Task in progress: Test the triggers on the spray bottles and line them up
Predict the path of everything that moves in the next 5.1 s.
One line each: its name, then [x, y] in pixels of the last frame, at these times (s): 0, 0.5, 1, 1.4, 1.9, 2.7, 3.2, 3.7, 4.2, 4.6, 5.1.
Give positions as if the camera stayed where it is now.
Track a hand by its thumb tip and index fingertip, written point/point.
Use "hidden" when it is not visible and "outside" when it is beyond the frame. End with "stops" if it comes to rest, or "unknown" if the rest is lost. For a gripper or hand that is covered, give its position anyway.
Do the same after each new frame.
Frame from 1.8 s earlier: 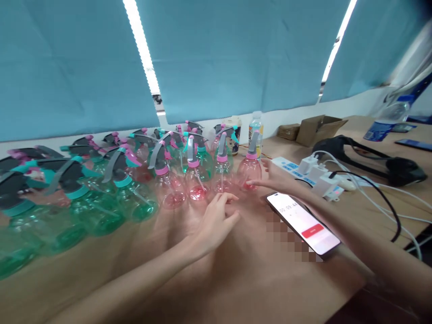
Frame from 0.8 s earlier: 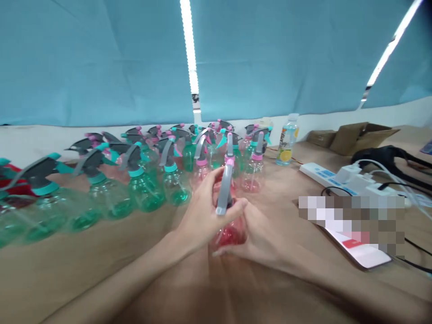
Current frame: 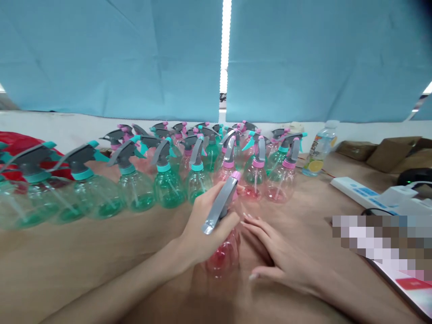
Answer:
pink spray bottle with grey trigger head: [222, 238] [225, 233] [227, 228] [229, 227] [229, 225] [226, 224] [229, 220] [228, 219] [225, 219] [223, 218] [220, 218]
left hand: [231, 213]/[235, 210] [238, 216]/[238, 219] [236, 218]/[236, 217] [236, 217]/[234, 218] [235, 221]/[234, 217] [232, 218]/[240, 214] [231, 214]/[233, 213] [232, 215]/[232, 210] [233, 215]/[231, 211] [233, 216]/[234, 210] [229, 216]/[233, 213]
right hand: [250, 280]/[239, 226] [253, 274]/[242, 226] [255, 268]/[244, 229] stops

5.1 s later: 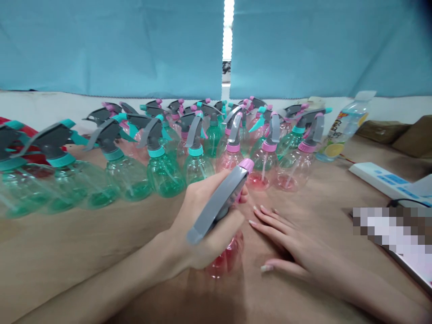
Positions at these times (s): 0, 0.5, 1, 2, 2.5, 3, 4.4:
left hand: [233, 213]/[239, 210] [235, 208]/[237, 207] [232, 207]/[234, 210] [234, 211]/[228, 209] [234, 209]/[238, 208] [236, 209]/[231, 210] [233, 204]/[228, 205]

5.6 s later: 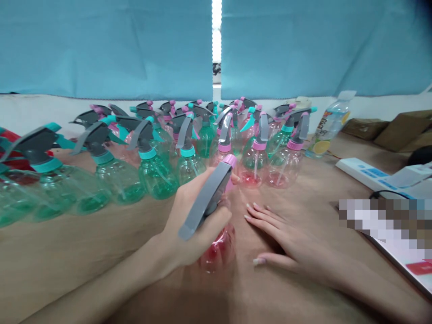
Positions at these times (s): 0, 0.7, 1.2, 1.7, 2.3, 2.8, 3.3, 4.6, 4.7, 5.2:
pink spray bottle with grey trigger head: [215, 230] [215, 230] [216, 229] [217, 236] [231, 242] [270, 231] [319, 211] [317, 163] stops
left hand: [222, 205]/[223, 203] [227, 202]/[236, 189] [227, 203]/[237, 190] [225, 209]/[236, 208] [239, 210]/[237, 212] [291, 205]/[299, 178] [378, 217]/[339, 154] [298, 251]/[293, 217] [298, 250]/[293, 216] [234, 250]/[237, 226]

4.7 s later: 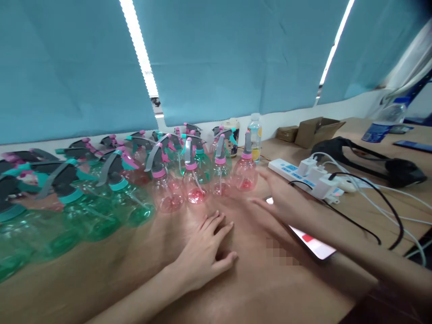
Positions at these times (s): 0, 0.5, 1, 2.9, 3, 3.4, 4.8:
left hand: [235, 257]/[233, 226] [176, 278]/[184, 251] outside outside unknown
right hand: [250, 200]/[250, 174] [189, 276]/[185, 247] outside outside outside/[34, 310] outside/[105, 272] [187, 288]/[177, 239]

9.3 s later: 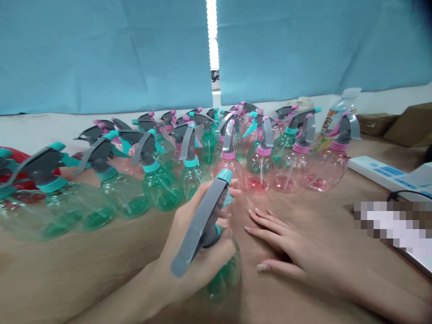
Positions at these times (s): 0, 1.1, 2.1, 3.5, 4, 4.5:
green spray bottle with grey trigger head: [217, 252] [214, 255] [215, 251] [206, 260] [204, 257] [204, 256]
left hand: [231, 226]/[242, 188] [226, 234]/[236, 205] [223, 226]/[235, 189] [220, 231]/[216, 212] [215, 229]/[211, 220] [216, 227]/[212, 218]

